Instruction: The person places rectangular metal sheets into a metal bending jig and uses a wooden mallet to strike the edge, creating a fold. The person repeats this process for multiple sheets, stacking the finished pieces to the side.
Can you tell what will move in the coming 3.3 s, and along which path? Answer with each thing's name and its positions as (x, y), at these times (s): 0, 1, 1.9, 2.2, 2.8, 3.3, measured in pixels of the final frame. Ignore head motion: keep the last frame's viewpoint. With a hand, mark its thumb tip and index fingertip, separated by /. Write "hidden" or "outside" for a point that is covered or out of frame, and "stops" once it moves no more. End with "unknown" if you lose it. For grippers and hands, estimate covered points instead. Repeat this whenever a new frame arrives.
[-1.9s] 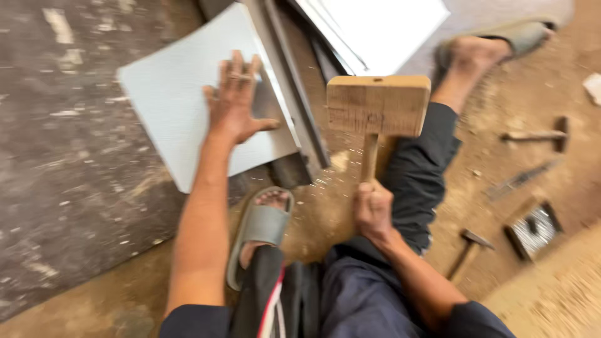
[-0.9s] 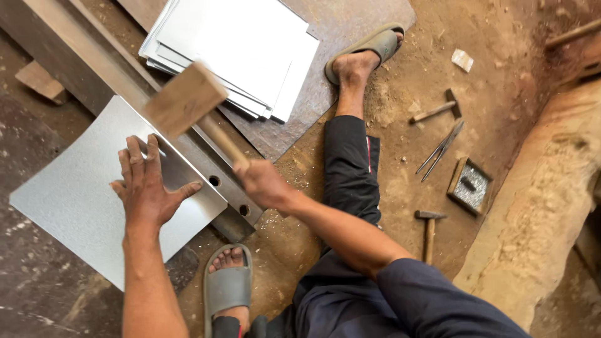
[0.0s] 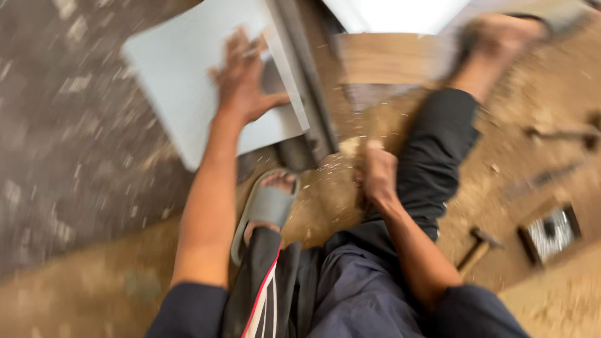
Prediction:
wooden mallet: (387, 70) (403, 52) outside outside (382, 120) (364, 139)
grey metal sheet: (214, 80) (238, 80) (238, 75) (236, 74) (226, 75) (256, 75)
left hand: (291, 102)/(266, 34) (306, 95)/(284, 19) (305, 95)/(286, 20) (303, 97)/(286, 22) (263, 146)/(278, 144) (212, 124)/(211, 119)
right hand: (364, 147)/(358, 167) (383, 118)/(369, 138) (366, 67)/(358, 90) (361, 45)/(351, 72) (370, 166)/(381, 171) (369, 105)/(365, 100)

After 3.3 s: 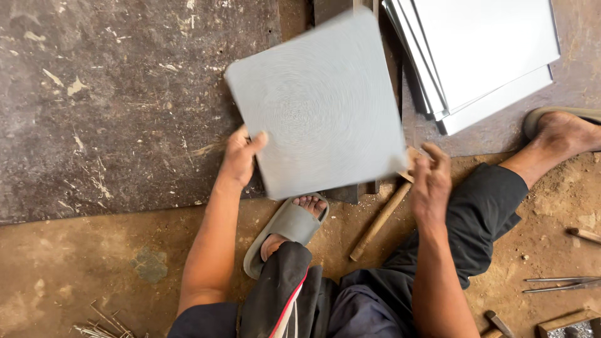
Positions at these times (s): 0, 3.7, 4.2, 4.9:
wooden mallet: (402, 191) (399, 168) (394, 129) (417, 39)
grey metal sheet: (317, 105) hidden (296, 92) (300, 101)
right hand: (416, 160)/(411, 155) (416, 224)/(403, 242) (396, 180)/(389, 201) (410, 113)/(397, 138)

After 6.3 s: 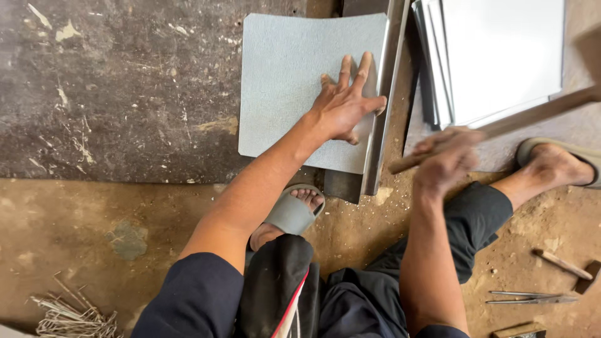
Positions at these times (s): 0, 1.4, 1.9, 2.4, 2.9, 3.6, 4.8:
wooden mallet: (568, 94) (478, 107) (441, 156) (425, 123) (421, 76) (465, 169) (438, 87)
left hand: (352, 142)/(382, 101) (353, 83)/(357, 57) (347, 84)/(357, 62) (349, 84)/(359, 60) (352, 82)/(362, 59) (356, 77)/(364, 57) (354, 79)/(377, 58)
right hand: (449, 129)/(427, 147) (413, 184)/(402, 198) (402, 221)/(390, 234) (406, 192)/(391, 205) (413, 152)/(398, 166) (417, 216)/(395, 230) (430, 147)/(416, 163)

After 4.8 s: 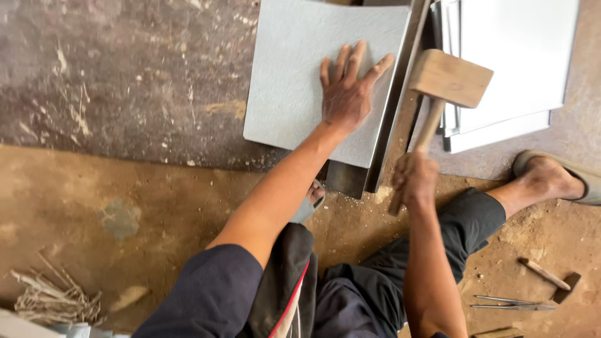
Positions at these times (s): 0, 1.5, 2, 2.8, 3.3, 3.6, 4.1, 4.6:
wooden mallet: (447, 90) (421, 192) (421, 192) (421, 192) (421, 192) (421, 192) (431, 188) (467, 73)
grey metal sheet: (324, 80) (338, 86) (302, 96) (316, 76) (314, 81) (316, 83) (318, 88) (315, 89)
left hand: (364, 75)/(390, 56) (274, 122)/(276, 115) (230, 76)/(227, 96) (334, 117)/(345, 87) (350, 148)/(375, 121) (351, 149)/(378, 122) (353, 152)/(384, 120) (350, 153)/(383, 116)
right hand: (433, 149)/(418, 164) (406, 200)/(404, 201) (364, 158)/(366, 165) (369, 149)/(370, 154) (385, 181)/(391, 180) (389, 197)/(397, 197) (411, 201)/(399, 209) (420, 131)/(403, 148)

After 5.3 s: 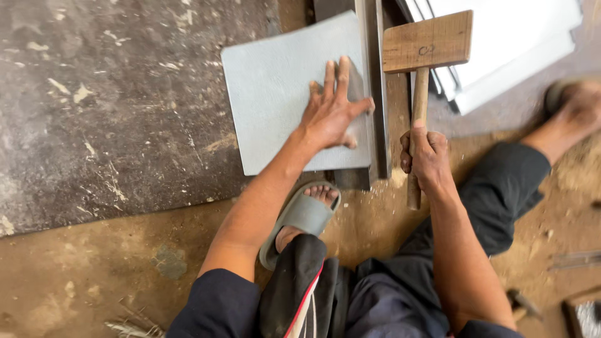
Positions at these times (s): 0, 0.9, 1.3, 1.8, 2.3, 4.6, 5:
wooden mallet: (425, 54) (405, 168) (443, 157) (438, 160) (438, 160) (411, 164) (461, 158)
grey metal sheet: (297, 98) (290, 111) (293, 114) (294, 102) (261, 86) (258, 105) (257, 101)
grey metal sheet: hidden hidden hidden hidden (344, 102) (344, 146) (344, 141)
left hand: (351, 145)/(371, 101) (353, 142)/(362, 103) (357, 143)/(369, 101) (338, 168)/(334, 146) (337, 154)/(341, 127) (351, 136)/(361, 104) (354, 135)/(370, 98)
right hand: (421, 120)/(407, 146) (409, 225)/(396, 246) (417, 205)/(407, 221) (371, 147)/(375, 141) (365, 148)/(370, 148) (418, 225)/(404, 244) (426, 219)/(414, 243)

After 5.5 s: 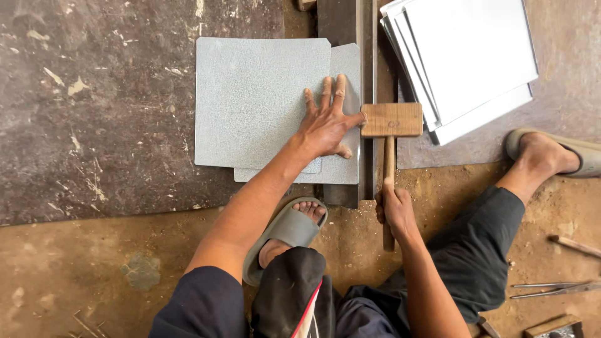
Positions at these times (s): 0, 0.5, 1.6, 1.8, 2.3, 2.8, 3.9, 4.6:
wooden mallet: (392, 131) (486, 53) (518, 66) (431, 72) (413, 66) (400, 135) (399, 110) (460, 148)
grey metal sheet: (262, 103) (261, 103) (258, 104) (257, 104) (254, 102) (244, 103) (242, 101) (235, 117)
grey metal sheet: (338, 117) (340, 119) (340, 118) (339, 118) (338, 116) (333, 128) (329, 118) (327, 127)
left hand: (348, 158)/(365, 117) (349, 159)/(366, 119) (348, 160)/(364, 119) (349, 159)/(366, 117) (350, 158)/(364, 93) (345, 158)/(343, 89) (345, 158)/(348, 93) (349, 154)/(351, 92)
right hand: (388, 179)/(381, 202) (410, 138)/(403, 155) (430, 134)/(417, 152) (416, 133)/(405, 144) (405, 142)/(396, 164) (397, 209)/(389, 224) (398, 183)/(390, 198) (415, 207)/(400, 218)

